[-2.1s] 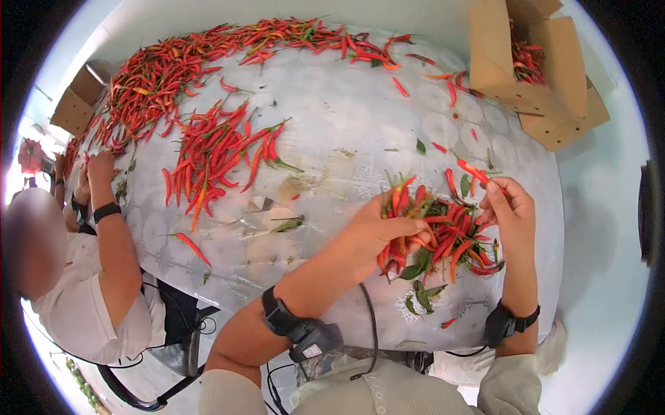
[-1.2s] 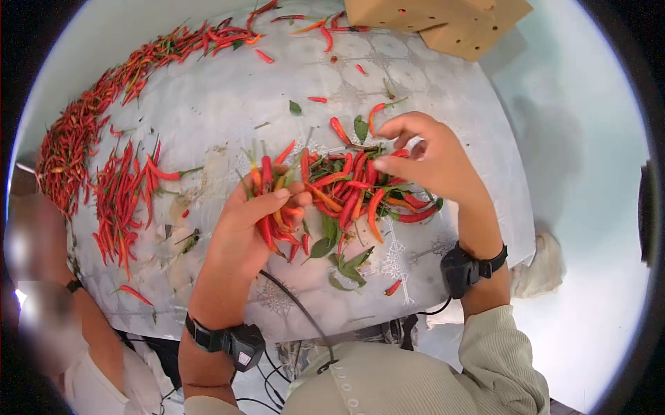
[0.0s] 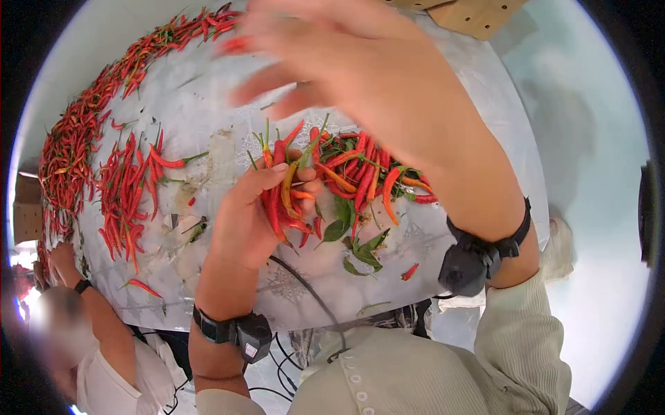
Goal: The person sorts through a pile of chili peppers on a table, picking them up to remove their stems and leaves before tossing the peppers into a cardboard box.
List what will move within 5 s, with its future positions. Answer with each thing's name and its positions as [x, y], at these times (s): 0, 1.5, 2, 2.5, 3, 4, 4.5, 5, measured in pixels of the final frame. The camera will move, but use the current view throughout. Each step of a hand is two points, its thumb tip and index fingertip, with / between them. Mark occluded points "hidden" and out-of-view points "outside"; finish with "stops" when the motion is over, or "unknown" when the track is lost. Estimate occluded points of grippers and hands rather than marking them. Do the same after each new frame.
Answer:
bunch of red and yellow chilies: [283, 193] [274, 187] [272, 184] [273, 185] [271, 184] [278, 195] [279, 202] [285, 188]
slender yellow-orange chili: [337, 178] [379, 119] [366, 154] [346, 193] stops
long red chili: hidden [354, 120] [354, 120] [360, 118] [370, 117] [382, 89] hidden hidden
left hand: [276, 166]/[294, 154] [256, 157]/[283, 148] [257, 156]/[281, 148] [256, 157]/[282, 148] [256, 157]/[281, 147] [272, 161]/[289, 156] [270, 159]/[288, 158] [272, 163]/[293, 155]
right hand: [266, 32]/[245, 41] [377, 120]/[369, 114] [374, 138]/[365, 132] [384, 146]/[377, 133] [387, 113]/[373, 108] [403, 77]/[388, 77] outside/[274, 14] [389, 195]/[381, 169]

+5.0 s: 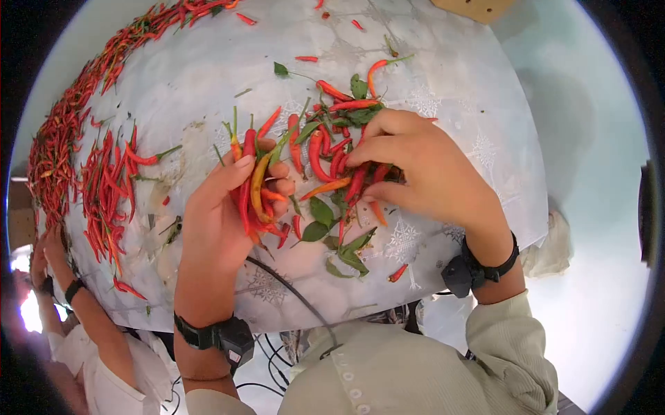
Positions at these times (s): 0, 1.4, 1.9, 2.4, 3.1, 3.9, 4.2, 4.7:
red chili: [357, 182] [393, 62] hidden hidden hidden hidden hidden hidden
thick curved red chili: [315, 158] [315, 158] [315, 158] [315, 158] [315, 158] [324, 164] [304, 167] [282, 152]
left hand: [240, 160]/[266, 148] [254, 165]/[270, 152] [242, 159]/[265, 148] [229, 156]/[257, 142] [233, 159]/[257, 146] [230, 157]/[256, 144] [253, 157]/[282, 141] [255, 177]/[260, 148]
right hand: [375, 192]/[366, 162] [410, 52]/[399, 54] [357, 128]/[349, 90] [403, 121]/[397, 105] [379, 141]/[358, 121] [348, 156]/[340, 112] [338, 159]/[327, 113] [401, 119]/[394, 100]

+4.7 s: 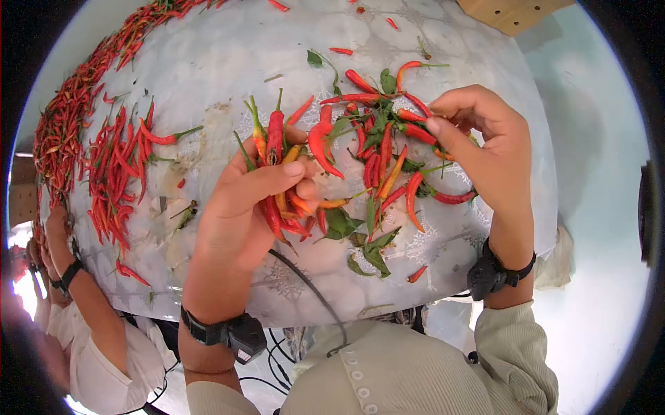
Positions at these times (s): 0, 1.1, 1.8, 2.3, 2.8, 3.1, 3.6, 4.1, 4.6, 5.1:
bunch of red and yellow chilies: [279, 176] [302, 181] [297, 185] [298, 186] [304, 182] [292, 176] [306, 183] [285, 174] [261, 195] [271, 173]
thick curved red chili: [318, 143] [306, 156] [302, 153] [306, 153] [321, 153] [314, 147] [330, 166] [299, 143] [284, 159] [287, 138]
red chili with green stem: hidden hidden [417, 195] [405, 177] [336, 167] [325, 166] hidden hidden hidden hidden
slim red chili: hidden hidden hidden hidden hidden [401, 167] [355, 191] [406, 131] hidden hidden
left hand: [293, 166]/[296, 136] [311, 172]/[311, 139] [300, 172]/[307, 142] [302, 169]/[313, 145] [330, 181]/[325, 147] [318, 171]/[317, 144] [340, 193]/[333, 153] [298, 155]/[294, 136] [273, 195]/[289, 151] [278, 156]/[289, 128]
right hand: [440, 124]/[436, 104] [402, 188]/[401, 156] [433, 161]/[430, 144] [419, 126]/[406, 106] [371, 164]/[354, 130] [402, 129]/[392, 109] [393, 165]/[380, 118] [433, 121]/[432, 112] [317, 41]/[300, 13] [426, 165]/[424, 135]

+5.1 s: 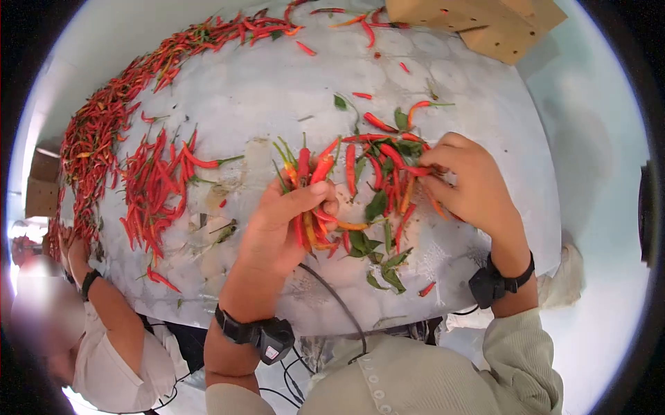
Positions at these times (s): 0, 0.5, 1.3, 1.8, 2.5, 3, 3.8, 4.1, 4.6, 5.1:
bunch of red and yellow chilies: [310, 197] [303, 197] [315, 198] [316, 201] [318, 203] [322, 214] [328, 207] [325, 207] [327, 210] [332, 204]
slender yellow-orange chili: [351, 225] [338, 230] [397, 157] [348, 192] [448, 133] hidden hidden hidden hidden hidden
thick curved red chili: [322, 170] [315, 166] [325, 169] [326, 174] [333, 173] [345, 190] [342, 188] [340, 184] [341, 189] [351, 173]
curved orange chili: [434, 202] [434, 202] [434, 202] [434, 202] [434, 202] [434, 202] [443, 186] [424, 194] [245, 106] hidden
left hand: [316, 184]/[323, 163] [309, 179]/[318, 158] [324, 183]/[330, 166] [341, 193]/[326, 167] [322, 180]/[331, 171] [333, 195]/[341, 184] [337, 198]/[337, 183] [334, 194]/[338, 179] [312, 176]/[343, 179] [305, 165]/[350, 162]
right hand: [432, 192]/[430, 168] [373, 246]/[356, 239] [413, 178]/[417, 150] [380, 212]/[380, 192] [442, 139]/[445, 135] [388, 129]/[387, 111] [438, 147]/[425, 144] [433, 148]/[421, 145] [301, 90]/[298, 72] [463, 201]/[464, 179]

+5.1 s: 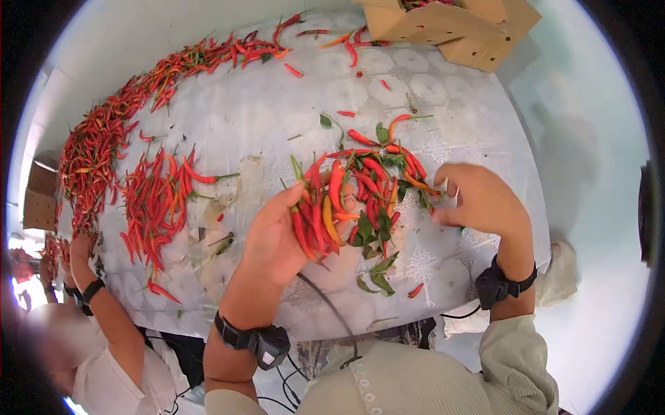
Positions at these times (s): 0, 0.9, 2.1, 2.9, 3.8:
bunch of red and yellow chilies: [320, 213] [324, 218] [316, 212] [321, 200] [427, 114]
plump red chili: hidden [373, 197] [341, 95] hidden hidden
left hand: [295, 179]/[334, 175] [325, 205]/[342, 188] [280, 175]/[328, 169] [268, 175]/[331, 166] [258, 176]/[324, 162]
right hand: [442, 205]/[442, 184] [391, 185]/[373, 165] [353, 71]/[347, 77] [319, 224]/[333, 169] [409, 136]/[414, 116]

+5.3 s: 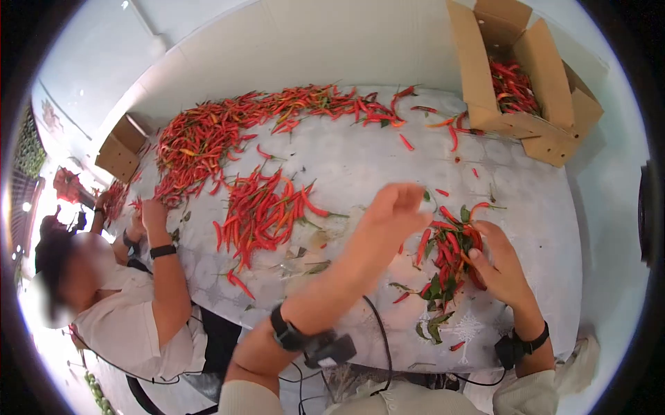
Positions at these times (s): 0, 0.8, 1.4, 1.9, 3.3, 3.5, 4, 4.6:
heap of red chilies: [327, 103] [327, 103] [335, 105] [369, 125] [419, 190] stops
left hand: [423, 214]/[416, 193] [299, 65]/[277, 71] [325, 90]/[311, 95] [368, 125]/[351, 109] [410, 249]/[404, 248] [395, 235]/[392, 236] [395, 248]/[397, 230] [408, 253]/[405, 239]
right hand: [473, 253]/[479, 227] [518, 227]/[519, 219] [518, 240]/[520, 232] [483, 245]/[497, 232] [469, 253]/[468, 236] [436, 253]/[428, 235] [463, 253]/[468, 243] [449, 258]/[455, 246]

